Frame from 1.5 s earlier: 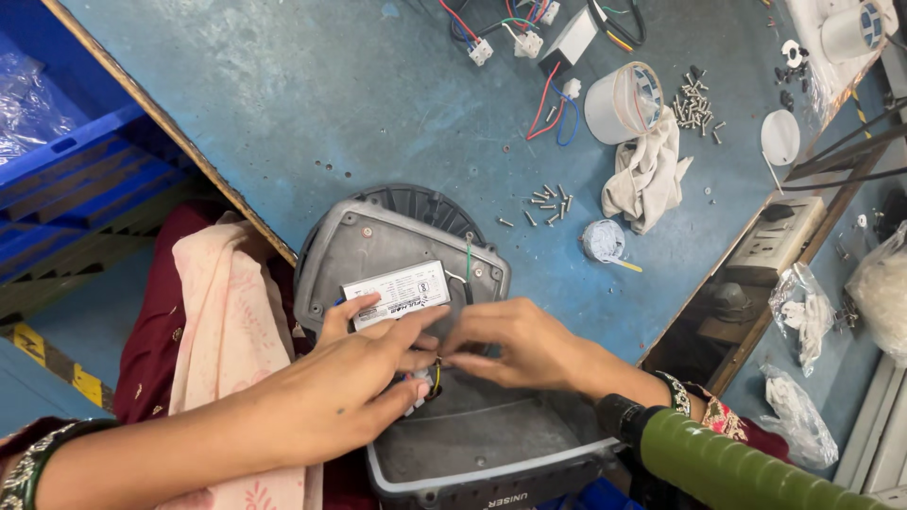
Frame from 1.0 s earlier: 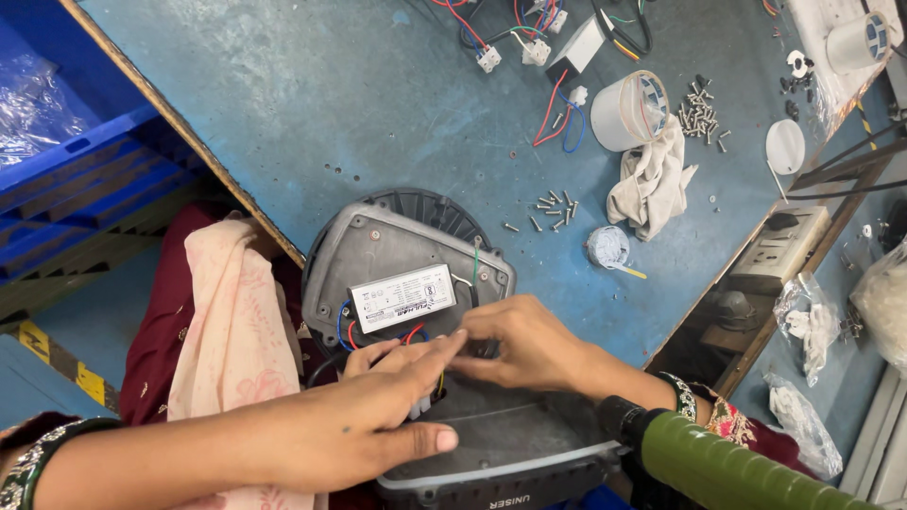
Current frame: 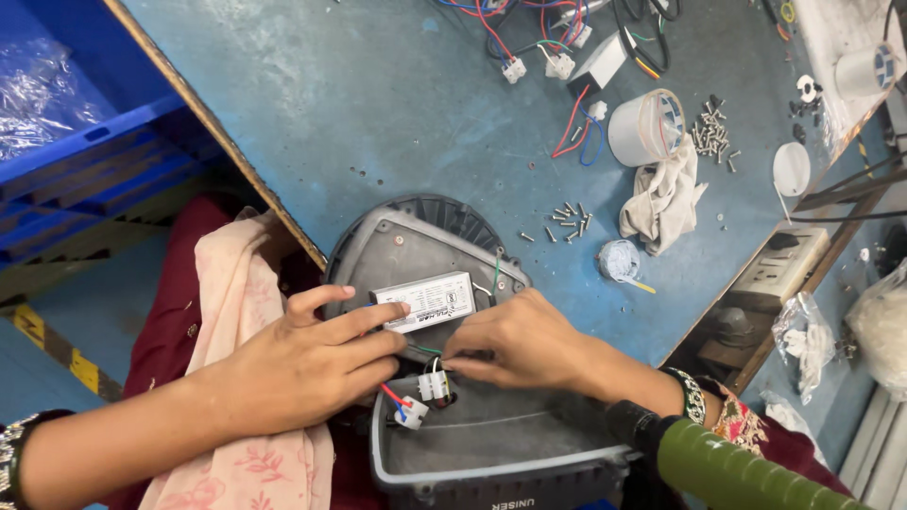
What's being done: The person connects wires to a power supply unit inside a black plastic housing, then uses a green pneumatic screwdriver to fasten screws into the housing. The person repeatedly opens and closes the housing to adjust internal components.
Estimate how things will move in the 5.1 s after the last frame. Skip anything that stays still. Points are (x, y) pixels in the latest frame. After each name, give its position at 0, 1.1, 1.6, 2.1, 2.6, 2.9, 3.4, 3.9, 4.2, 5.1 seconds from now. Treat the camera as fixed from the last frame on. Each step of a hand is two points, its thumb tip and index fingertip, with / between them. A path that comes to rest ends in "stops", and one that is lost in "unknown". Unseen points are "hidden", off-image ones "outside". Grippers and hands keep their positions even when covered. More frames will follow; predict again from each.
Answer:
black plastic housing cover: (496, 446) (485, 446) (426, 390) (397, 381) (396, 380) (355, 389) (367, 371) (333, 373) (315, 390) (363, 370)
round lamp base with white power supply: (425, 283) (429, 230) stops
left hand: (373, 380)/(386, 372) (363, 430)/(385, 416) (332, 319)/(350, 305) (282, 313)/(299, 301) (351, 393)/(429, 382) (261, 394)/(357, 371) (281, 402)/(389, 373) (278, 414)/(305, 351) (252, 421)/(259, 387) (271, 377)/(370, 344)
right hand: (455, 368)/(455, 358) (438, 366)/(440, 360) (406, 322)/(410, 318) (390, 287)/(398, 280) (382, 287)/(390, 279) (382, 289)/(384, 286) (380, 301)/(386, 299) (380, 342)/(390, 336) (380, 346)/(395, 336) (389, 327)/(399, 322)

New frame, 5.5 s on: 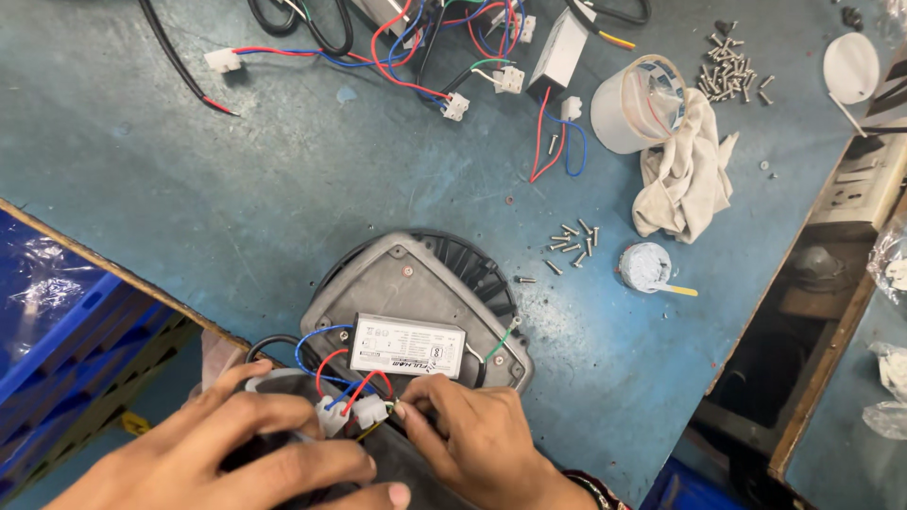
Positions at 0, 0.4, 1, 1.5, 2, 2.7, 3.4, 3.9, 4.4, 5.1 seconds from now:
black plastic housing cover: (376, 465) (394, 471) (427, 382) (415, 347) (399, 295) (354, 251) (350, 223) (350, 226) (337, 229) (329, 215)
round lamp base with white power supply: (415, 320) (415, 320) (415, 320) (452, 305) (493, 285) (447, 275) (441, 262) (438, 269) stops
left hand: (326, 507)/(393, 487) (320, 491)/(407, 413) (366, 486)/(353, 440) (350, 405)/(294, 267) (377, 392)/(328, 324) (359, 352)/(280, 247) (365, 348)/(269, 244) (360, 350)/(266, 243) (358, 371)/(252, 236) (346, 356)/(239, 225)
right hand: (400, 414)/(412, 401) (414, 424)/(419, 405) (411, 402)/(410, 381) (402, 357)/(401, 334) (404, 270)/(406, 242) (403, 222)/(418, 199) (401, 213)/(414, 204) (435, 217)/(419, 202) (443, 258)/(445, 245) (481, 236)/(483, 225)

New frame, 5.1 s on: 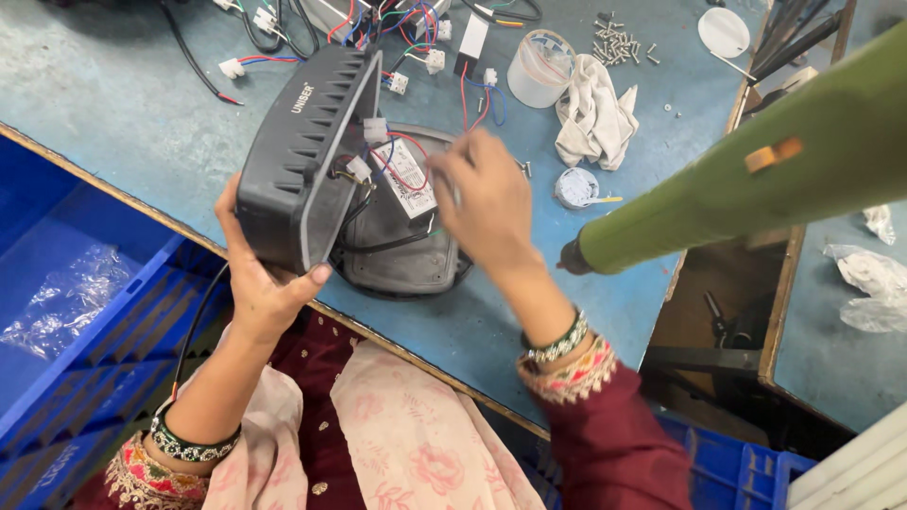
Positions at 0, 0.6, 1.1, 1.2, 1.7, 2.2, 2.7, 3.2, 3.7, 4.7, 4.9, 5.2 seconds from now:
black plastic housing cover: (309, 159) (306, 156) (305, 158) (301, 156) (290, 156) (289, 153) (297, 147) (306, 146) (310, 149) (349, 171) (378, 184) (364, 184)
round lamp base with white power supply: (401, 213) (413, 202) (408, 205) (406, 205) (404, 208) (394, 210) (381, 224) stops
left hand: (329, 268)/(246, 177) (340, 264)/(250, 173) (320, 275)/(246, 153) (317, 270)/(242, 151) (293, 258)/(228, 139) (274, 249)/(224, 136) (283, 238)/(229, 123) (282, 251)/(240, 124) (286, 258)/(245, 130) (348, 285)/(287, 160) (359, 307)/(319, 190) (338, 302)/(308, 186)
right hand: (434, 180)/(431, 166) (348, 267)/(357, 227) (362, 266)/(366, 241) (365, 259)/(368, 234) (369, 236)/(370, 211) (397, 203)/(394, 187) (392, 170)/(399, 162) (406, 142)/(417, 136) (397, 154)/(392, 143) (407, 196)/(393, 176) (397, 197)/(383, 161) (375, 193)/(368, 157)

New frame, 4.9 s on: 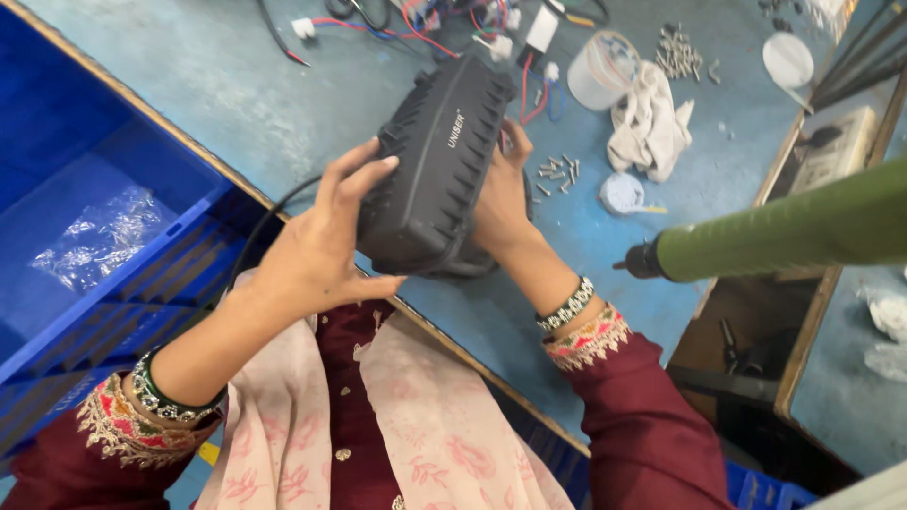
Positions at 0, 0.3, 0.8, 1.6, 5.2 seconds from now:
black plastic housing cover: (434, 163) (421, 160) (395, 145) (361, 109) (343, 161)
left hand: (396, 282)/(377, 160) (377, 273)/(371, 154) (360, 257)/(341, 138) (307, 225)/(296, 86) (343, 244)/(309, 139)
right hand: (442, 179)/(435, 142) (422, 173)/(422, 135) (423, 157)/(416, 137) (409, 148)/(411, 135) (413, 136)/(399, 119)

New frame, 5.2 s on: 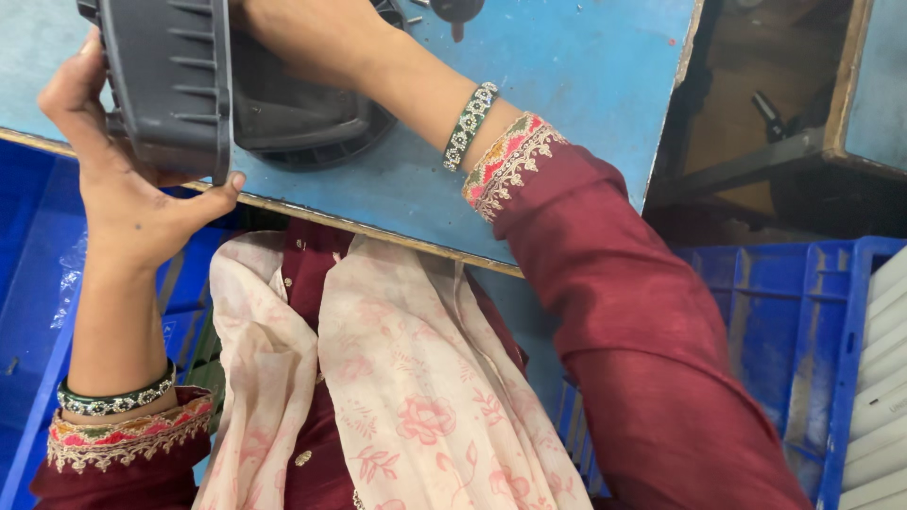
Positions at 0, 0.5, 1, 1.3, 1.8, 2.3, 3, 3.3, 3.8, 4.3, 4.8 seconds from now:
black plastic housing cover: (167, 78) (177, 58) (191, 27) (198, 32) (178, 37) (185, 45) (181, 45) (192, 32) (192, 26) (196, 25) (220, 39)
green pneumatic screwdriver: (456, 11) (456, 11) outside outside outside outside outside outside hidden hidden hidden
left hand: (239, 180)/(100, 62) (250, 171)/(100, 51) (241, 169)/(100, 40) (241, 172)/(98, 36) (239, 171)/(80, 39) (235, 176)/(83, 51) (239, 184)/(90, 69) (232, 172)/(78, 43) (215, 165)/(74, 31) (218, 164)/(70, 21) (250, 177)/(94, 44)
right hand: (274, 27)/(245, 11) (367, 66)/(346, 52) outside outside outside outside outside outside (296, 42)/(278, 15) (275, 17)/(269, 1) (317, 64)/(276, 22)

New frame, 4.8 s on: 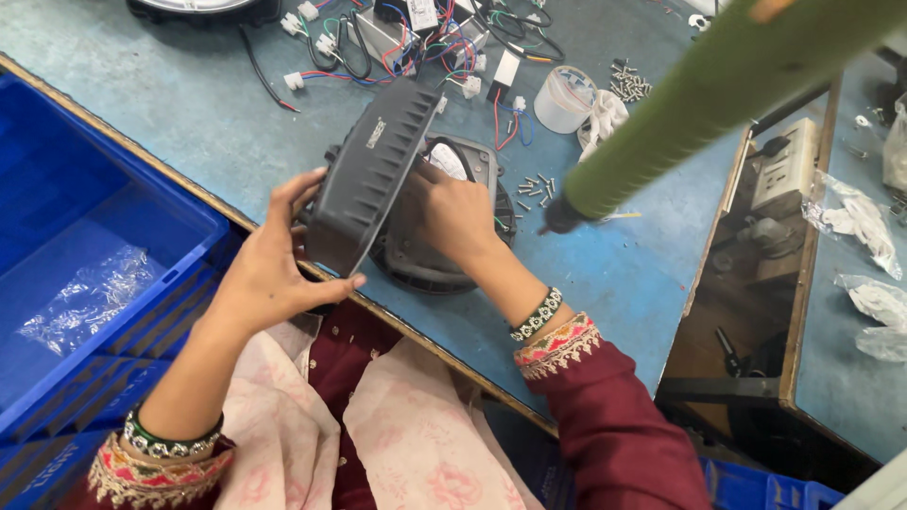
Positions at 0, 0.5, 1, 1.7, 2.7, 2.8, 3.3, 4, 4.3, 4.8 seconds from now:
black plastic housing cover: (368, 176) (315, 147) (315, 147) (315, 147) (286, 140) (286, 134) (298, 155) (296, 159) (304, 165) (307, 163)
green pneumatic screwdriver: (701, 99) (701, 99) (701, 99) (701, 99) (491, 115) (490, 113) (495, 106) (514, 78) (637, 54) (835, 129)
left hand: (358, 280)/(309, 166) (369, 251)/(359, 206) (379, 164)/(382, 162) (383, 161)/(387, 155) (369, 148)/(372, 144) (371, 141)/(372, 139) (384, 178)/(387, 174) (390, 177)/(386, 181) (389, 184)/(390, 184) (390, 183)/(395, 176)
right hand: (422, 210)/(408, 177) (396, 186)/(406, 181) (403, 180)/(410, 172) (745, 206)/(770, 186) (528, 113)/(461, 74) (527, 108)/(463, 72) (525, 122)/(465, 74) (541, 114)/(467, 66) (646, 119)/(586, 38) (433, 208)/(435, 194)

